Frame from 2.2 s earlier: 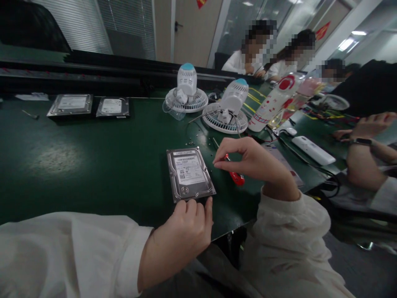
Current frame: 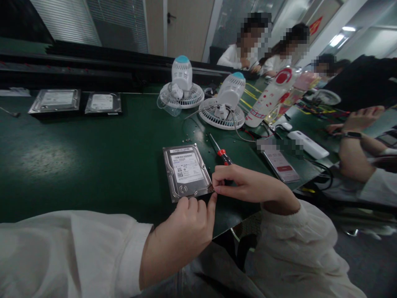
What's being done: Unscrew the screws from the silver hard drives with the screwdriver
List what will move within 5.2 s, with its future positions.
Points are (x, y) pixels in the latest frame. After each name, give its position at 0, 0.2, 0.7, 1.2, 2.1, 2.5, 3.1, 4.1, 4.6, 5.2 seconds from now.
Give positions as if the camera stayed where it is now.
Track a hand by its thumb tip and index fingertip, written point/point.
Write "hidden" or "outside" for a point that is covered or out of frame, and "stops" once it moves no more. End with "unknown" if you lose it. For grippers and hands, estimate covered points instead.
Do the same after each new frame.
red and black screwdriver: (223, 156) (223, 156) (223, 156) (223, 156) (223, 156) (223, 156) (236, 157) (244, 118) (260, 119) (290, 122)
left hand: (207, 217)/(213, 194) (208, 216)/(213, 193) (208, 216)/(212, 193) (207, 216)/(213, 193) (208, 216)/(213, 193) (207, 216)/(215, 193) (212, 227)/(215, 208) (210, 226)/(213, 206) stops
right hand: (214, 190)/(219, 194) (215, 190)/(220, 194) (214, 188)/(215, 189) (214, 187)/(216, 191) (212, 187)/(217, 191) (224, 171)/(228, 168) (232, 160)/(240, 157) (247, 110)/(254, 79) unknown

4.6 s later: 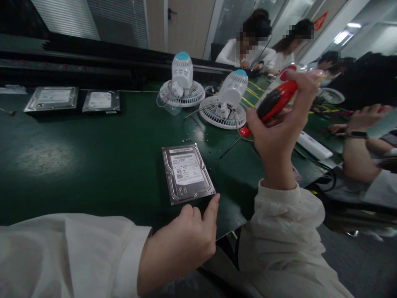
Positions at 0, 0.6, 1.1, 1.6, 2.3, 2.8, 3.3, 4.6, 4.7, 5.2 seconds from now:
red and black screwdriver: (264, 119) (298, 122) (289, 126) (269, 122) (265, 123) (270, 120) hidden (272, 121) (265, 122) (270, 125)

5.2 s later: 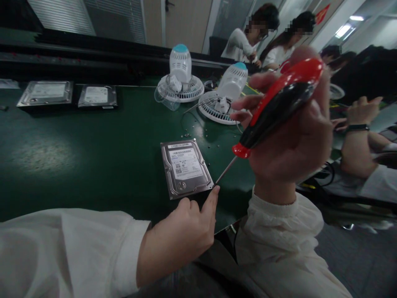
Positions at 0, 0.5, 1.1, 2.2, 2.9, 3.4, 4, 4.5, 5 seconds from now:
red and black screwdriver: (270, 114) (268, 110) (270, 112) (273, 114) (282, 121) (281, 119) (279, 118) stops
right hand: (306, 110)/(305, 56) (301, 110)/(314, 60) (324, 95)/(310, 61) (299, 113)/(300, 69) (296, 112)/(300, 84) (278, 125)/(290, 90) (277, 128)/(276, 92) (272, 124)/(277, 97) (271, 117)/(271, 99)

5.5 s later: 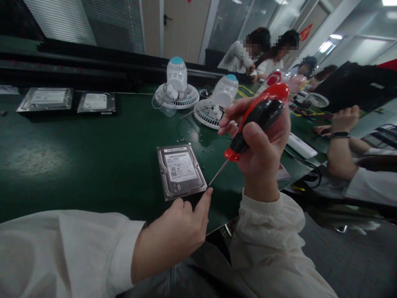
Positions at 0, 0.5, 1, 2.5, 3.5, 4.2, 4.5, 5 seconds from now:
red and black screwdriver: (249, 126) (249, 130) (245, 130) (239, 128) (244, 117) (256, 114) (245, 117) (238, 116)
right hand: (247, 126)/(256, 103) (244, 120)/(252, 98) (240, 118)/(257, 98) (250, 118)/(253, 82) (279, 109)/(269, 60) (267, 119)/(285, 74) (263, 117)/(270, 66) (241, 120)/(263, 69)

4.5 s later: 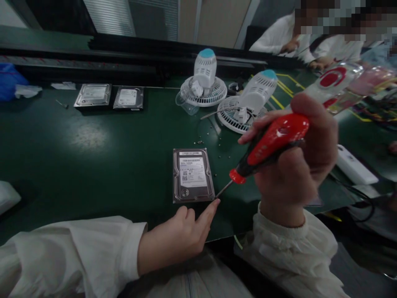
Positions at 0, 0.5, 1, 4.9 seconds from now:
red and black screwdriver: (261, 154) (253, 149) (256, 158) (270, 175)
right hand: (283, 158)/(304, 103) (255, 154)/(295, 102) (265, 157)/(305, 114) (305, 166)/(303, 134)

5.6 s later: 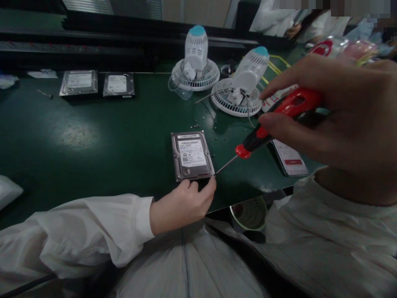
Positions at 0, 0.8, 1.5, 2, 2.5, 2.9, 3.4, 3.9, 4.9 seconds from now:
right hand: (253, 124)/(256, 108) (255, 127)/(263, 110) (257, 124)/(252, 92) (265, 131)/(250, 94) (273, 122)/(266, 110) (265, 123)/(262, 107) (273, 143)/(264, 111) (258, 130)/(263, 112) (262, 127)/(271, 111)

